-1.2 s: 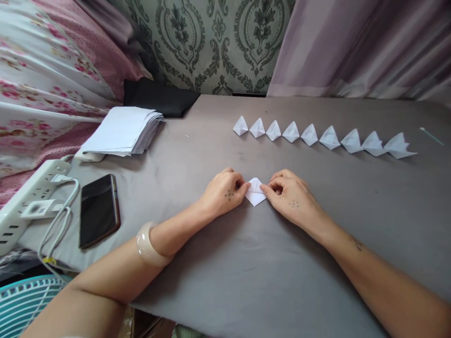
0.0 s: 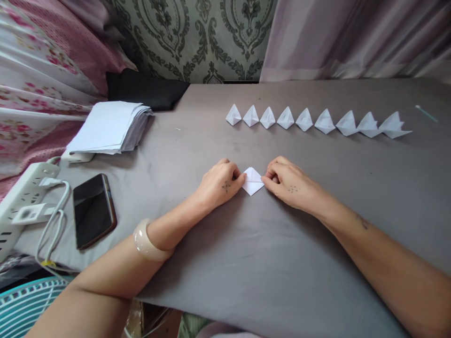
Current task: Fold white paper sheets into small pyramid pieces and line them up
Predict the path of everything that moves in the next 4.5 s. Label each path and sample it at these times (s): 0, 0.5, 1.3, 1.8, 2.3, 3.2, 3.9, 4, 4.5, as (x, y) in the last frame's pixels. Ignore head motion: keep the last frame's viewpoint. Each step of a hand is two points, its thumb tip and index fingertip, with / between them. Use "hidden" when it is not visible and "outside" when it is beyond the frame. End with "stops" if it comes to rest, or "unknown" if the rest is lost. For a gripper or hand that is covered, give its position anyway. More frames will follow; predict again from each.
white folded paper piece: (252, 181) (253, 181) (248, 183) (244, 180) (244, 177) (252, 181) (258, 190) (258, 194) (253, 167)
left hand: (244, 176)/(238, 182) (244, 176)/(238, 182) (241, 171)/(238, 181) (230, 157)/(232, 171) (230, 160)/(233, 172) (246, 181)/(242, 180) (258, 189)/(264, 169) (259, 194)/(266, 172) (255, 170)/(250, 161)
right hand: (265, 177)/(270, 184) (284, 185)/(263, 186) (259, 187)/(244, 179) (250, 196)/(239, 179) (249, 195)/(238, 180) (253, 179)/(249, 169) (249, 195)/(254, 193) (250, 198)/(252, 196) (256, 168)/(256, 165)

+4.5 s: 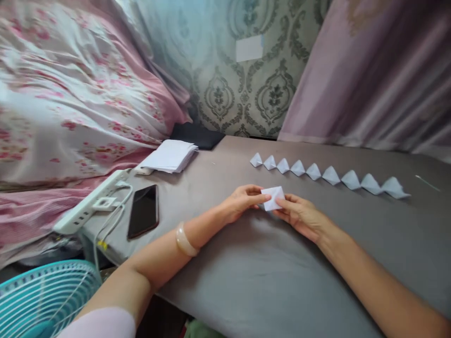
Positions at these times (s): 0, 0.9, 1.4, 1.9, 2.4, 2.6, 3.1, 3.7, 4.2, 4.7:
left hand: (274, 199)/(270, 194) (266, 199)/(268, 200) (266, 208)/(264, 210) (262, 204)/(261, 207) (261, 204)/(260, 207) (263, 205)/(259, 208) (262, 203)/(259, 208) (262, 204)/(260, 201) (257, 217)/(260, 217) (259, 218)/(255, 221)
right hand: (275, 199)/(275, 198) (282, 201)/(277, 200) (276, 211)/(274, 212) (280, 205)/(281, 212) (279, 205)/(282, 213) (280, 203)/(284, 214) (280, 206)/(283, 214) (281, 209)/(270, 207) (280, 217)/(269, 206) (274, 208)/(273, 213)

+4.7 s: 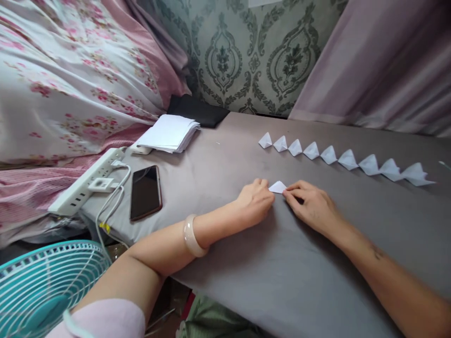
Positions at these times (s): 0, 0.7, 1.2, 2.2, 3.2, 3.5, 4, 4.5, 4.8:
white folded paper piece: (278, 188) (282, 191) (285, 192) (283, 180) (291, 183) (291, 195) (290, 204) (292, 184) (290, 187)
left hand: (268, 203)/(264, 205) (275, 195)/(271, 190) (290, 196)/(282, 196) (283, 180)/(278, 179) (290, 181)/(289, 179) (293, 188)/(286, 197) (295, 205)/(286, 208) (295, 192)/(288, 175) (295, 190)/(289, 177)
right hand: (286, 193)/(283, 198) (286, 195)/(285, 193) (286, 195)/(285, 196) (295, 186)/(289, 180) (293, 187)/(284, 186) (298, 198)/(286, 201) (298, 206)/(289, 210) (296, 189)/(301, 184) (294, 187)/(300, 180)

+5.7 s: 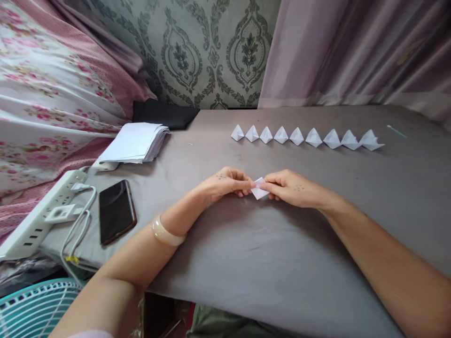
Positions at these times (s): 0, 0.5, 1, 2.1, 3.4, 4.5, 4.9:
white folded paper piece: (259, 189) (260, 180) (261, 184) (263, 185) (263, 186) (264, 190) (264, 168)
left hand: (259, 183)/(253, 186) (258, 174)/(253, 186) (257, 189)/(258, 188) (261, 188)/(259, 191) (258, 184)/(256, 185) (263, 188)/(261, 179) (265, 173)/(263, 171)
right hand: (257, 184)/(267, 195) (260, 176)/(264, 186) (261, 178)/(260, 176) (270, 190)/(268, 194) (262, 188)/(276, 188) (267, 192)/(264, 185) (265, 174)/(266, 172)

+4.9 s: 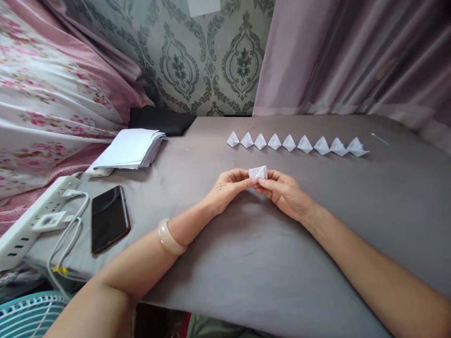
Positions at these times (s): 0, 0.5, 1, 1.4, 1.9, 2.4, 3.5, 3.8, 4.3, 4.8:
white folded paper piece: (258, 174) (256, 178) (255, 182) (254, 185) stops
left hand: (259, 179)/(257, 177) (254, 180)/(252, 183) (252, 186)/(247, 192) (251, 190)/(248, 195) (248, 187)/(249, 191) (249, 188)/(247, 191) (250, 192)/(253, 181) (250, 190)/(255, 178) (254, 194)/(245, 199) (253, 191)/(251, 192)
right hand: (259, 179)/(260, 177) (258, 183)/(258, 174) (261, 185)/(262, 194) (258, 194)/(258, 195) (258, 184)/(256, 189) (256, 186)/(261, 190) (258, 189)/(255, 179) (258, 187)/(254, 188) (257, 189)/(253, 193) (257, 188)/(251, 189)

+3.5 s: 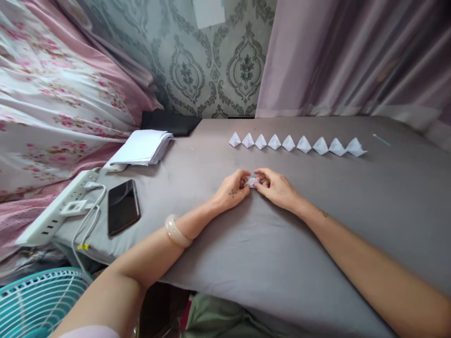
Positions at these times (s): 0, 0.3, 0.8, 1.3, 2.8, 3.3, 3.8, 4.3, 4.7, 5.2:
left hand: (248, 187)/(251, 177) (247, 185)/(253, 174) (251, 188)/(243, 193) (251, 186)/(249, 187) (235, 183)/(241, 182) (239, 180)/(243, 184) (239, 180)/(247, 173) (244, 184)/(252, 172) (243, 176)/(247, 178) (243, 180)/(245, 177)
right hand: (256, 185)/(253, 176) (255, 182)/(252, 183) (254, 184)/(251, 188) (254, 183)/(248, 184) (265, 184)/(261, 181) (262, 189)/(252, 189) (256, 192)/(246, 187) (258, 189)/(246, 184) stops

